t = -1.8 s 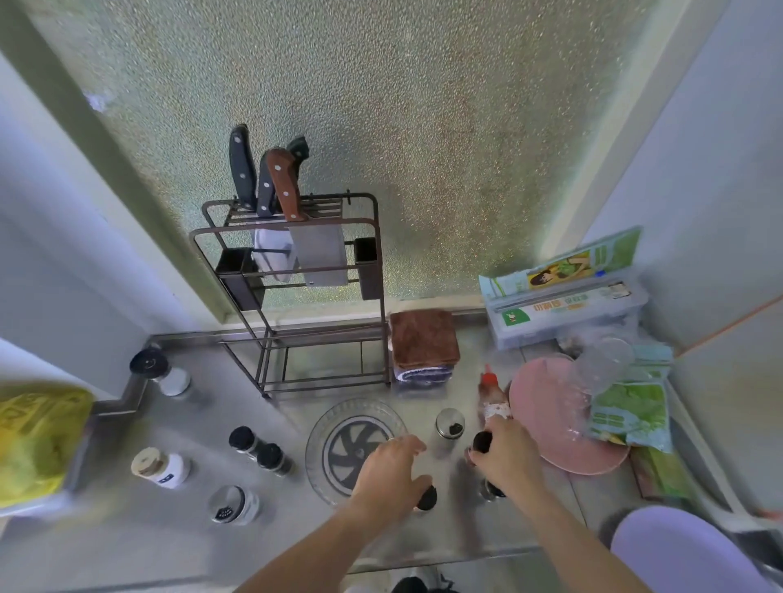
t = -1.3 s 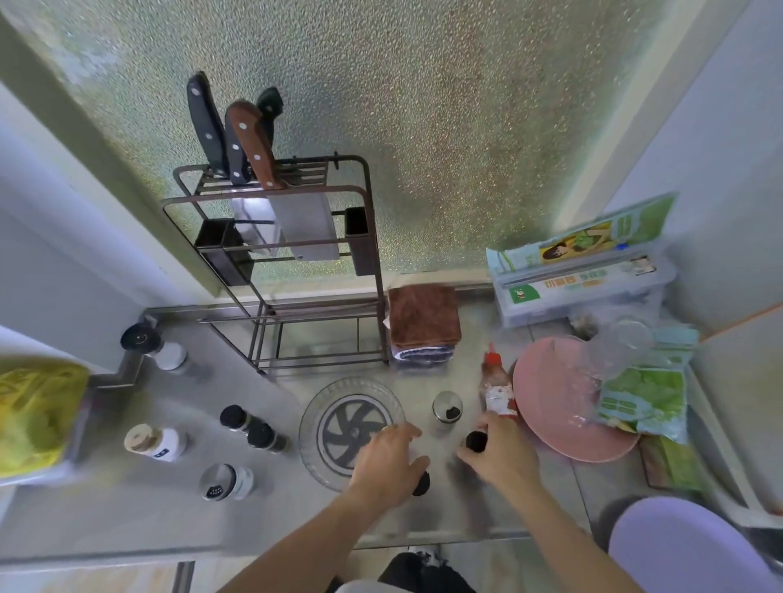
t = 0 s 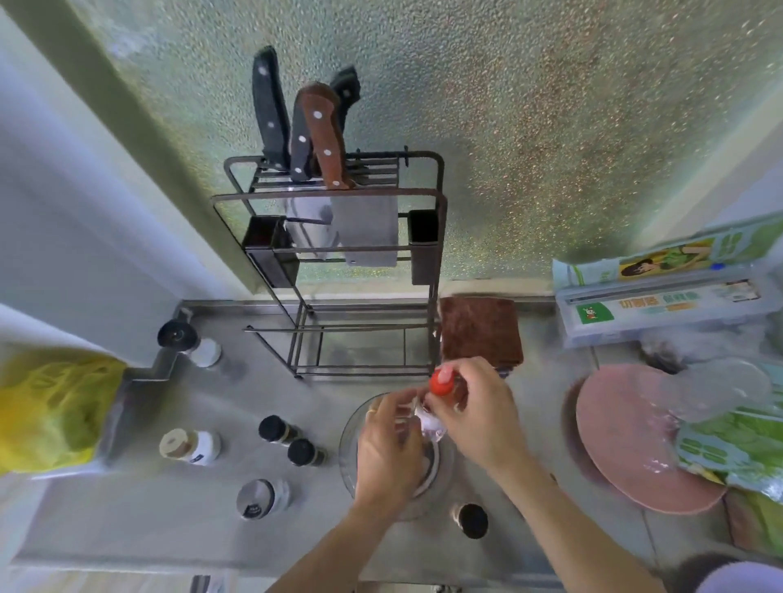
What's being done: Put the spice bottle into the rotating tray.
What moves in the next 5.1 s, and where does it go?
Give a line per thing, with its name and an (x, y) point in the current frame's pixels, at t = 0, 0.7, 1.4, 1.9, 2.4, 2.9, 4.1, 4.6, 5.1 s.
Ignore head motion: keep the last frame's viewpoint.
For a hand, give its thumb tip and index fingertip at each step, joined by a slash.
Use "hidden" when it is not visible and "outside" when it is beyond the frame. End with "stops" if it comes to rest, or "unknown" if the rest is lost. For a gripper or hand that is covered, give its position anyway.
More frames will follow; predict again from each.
red-capped sauce bottle: (434, 401) (391, 411) (394, 411) (399, 411) stops
glass shaker with steel lid: (507, 443) (507, 443) (450, 421) (429, 423) stops
white-filled shaker with perforated steel lid: (262, 498) (262, 498) (262, 498) (262, 498) (262, 498) (254, 502) (435, 464) stops
white bottle with beige cap: (190, 446) (190, 446) (190, 446) (190, 446) (192, 450) (195, 453) (374, 418) (368, 419) (363, 413)
left hand: (411, 422)/(421, 395) (367, 436)/(382, 402) (429, 445)/(438, 423) (406, 456)/(416, 436) (180, 444)/(188, 414) (172, 465)/(182, 441) (365, 426)/(373, 395) (368, 437)/(365, 391) (176, 355)/(159, 330)
right hand: (425, 400)/(439, 377) (414, 410)/(432, 374) (434, 433)/(449, 412) (419, 432)/(434, 405) (206, 476)/(219, 444) (239, 506)/(237, 488) (420, 476)/(446, 448) (416, 472)/(451, 435) (178, 383)/(185, 359)

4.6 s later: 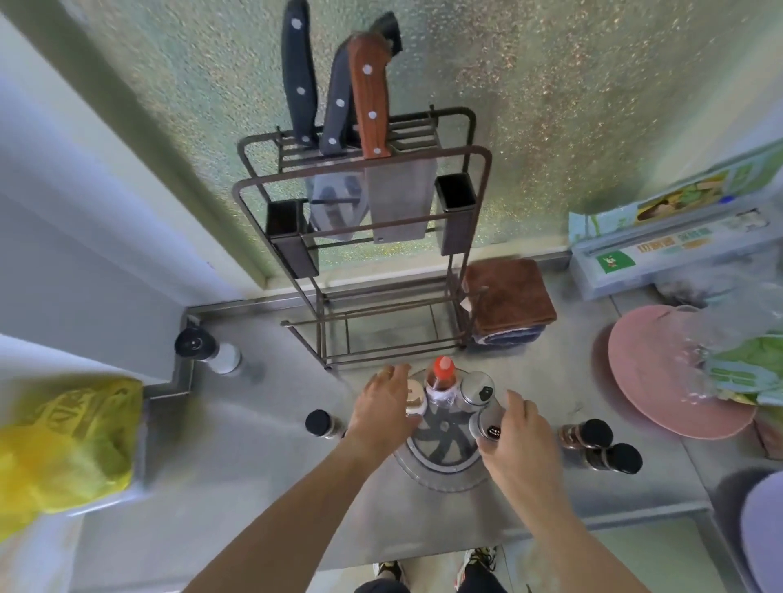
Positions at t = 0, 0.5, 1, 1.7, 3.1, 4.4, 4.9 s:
grinder with wide black top: (207, 350) (201, 347) (215, 347) (333, 381) (411, 434) stops
small black-capped spice jar: (323, 424) (323, 424) (323, 424) (323, 424) (325, 426) (441, 471) (435, 471)
small black-capped spice jar: hidden hidden hidden hidden (345, 440) (457, 476) (455, 475)
left hand: (420, 414)/(409, 369) (206, 363)/(181, 340) (199, 358)/(190, 332) (325, 418)/(304, 362) (305, 442)/(322, 406) (429, 473)/(435, 466) (498, 518)/(507, 482)
right hand: (477, 440)/(506, 398) (220, 391)/(220, 365) (208, 357)/(195, 332) (318, 415)/(323, 373) (345, 459)/(346, 416) (455, 490)/(457, 461) (523, 511)/(520, 475)

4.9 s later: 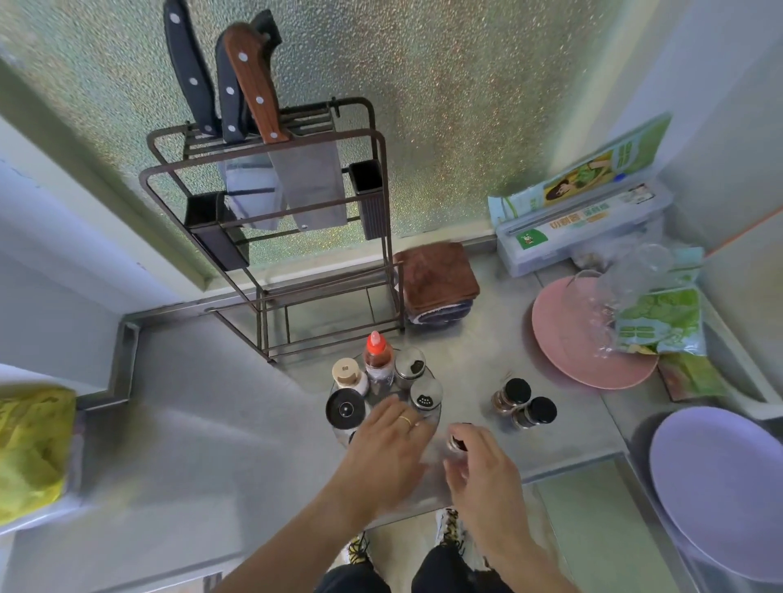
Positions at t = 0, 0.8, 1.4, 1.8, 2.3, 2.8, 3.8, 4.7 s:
black-capped jar of reddish spice: (511, 395) (511, 395) (511, 395) (511, 395) (511, 395) (506, 394) (425, 432) (412, 433)
small black-capped spice jar: (535, 412) (538, 427) (407, 385) (394, 408) stops
small black-capped spice jar: (458, 443) (412, 407) (375, 380) (382, 390) (382, 392) (376, 388) stops
left hand: (424, 472)/(432, 438) (455, 470)/(471, 452) (376, 393)/(388, 363) (370, 405)/(380, 385) (374, 404)/(382, 387) (452, 399)/(476, 381) (406, 453)/(422, 451) (334, 408)/(330, 388)
right hand: (448, 464)/(445, 432) (538, 451)/(546, 424) (403, 401)/(403, 370) (388, 419)/(386, 398) (389, 425)/(389, 408) (503, 397)/(510, 372) (423, 453)/(419, 422) (431, 391)/(437, 375)

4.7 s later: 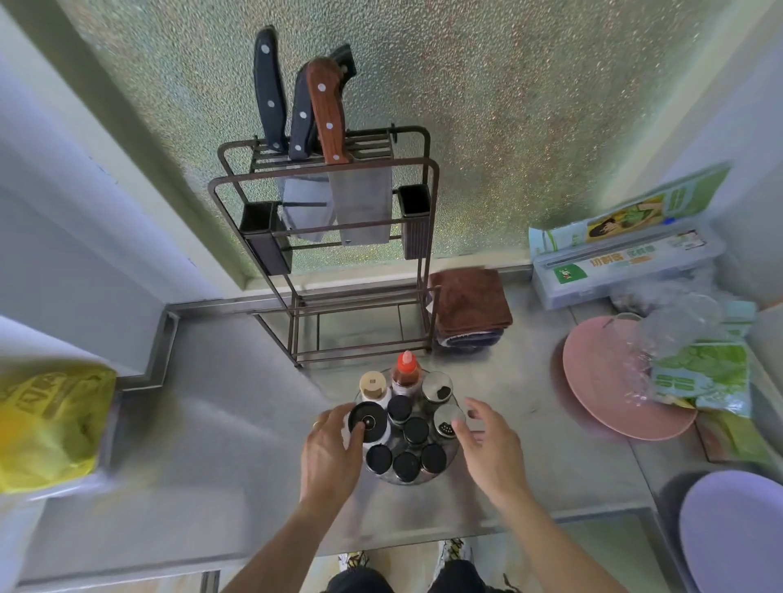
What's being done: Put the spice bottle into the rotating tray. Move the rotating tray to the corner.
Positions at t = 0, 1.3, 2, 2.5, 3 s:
clear round rotating tray: (405, 429) (404, 433) (278, 444) (181, 382) (200, 356)
red-capped sauce bottle: (406, 374) (394, 376) (266, 375) (178, 327) (198, 312)
glass shaker with steel lid: (436, 390) (426, 385) (302, 380) (210, 330) (225, 312)
white-filled shaker with perforated steel lid: (447, 422) (447, 414) (326, 408) (227, 351) (242, 331)
white bottle with beige cap: (374, 389) (365, 399) (228, 408) (142, 354) (167, 334)
grinder with wide black top: (368, 423) (373, 436) (235, 450) (146, 388) (171, 361)
black-capped jar of reddish spice: (432, 459) (443, 450) (320, 451) (219, 385) (233, 360)
small black-capped spice jar: (416, 430) (419, 431) (295, 434) (201, 373) (217, 351)
small black-capped spice jar: (399, 408) (397, 413) (268, 418) (178, 362) (199, 340)
small black-capped spice jar: (379, 459) (390, 467) (252, 487) (158, 414) (182, 383)
small black-capped spice jar: (406, 466) (419, 467) (290, 478) (191, 407) (210, 378)
left hand: (358, 422)/(355, 402) (358, 439)/(360, 405) (217, 453)/(227, 420) (125, 395)/(142, 359) (172, 366)/(171, 345)
right hand: (455, 418)/(462, 403) (446, 433)/(449, 424) (318, 427)/(323, 412) (223, 368)/(229, 363) (237, 345)/(243, 341)

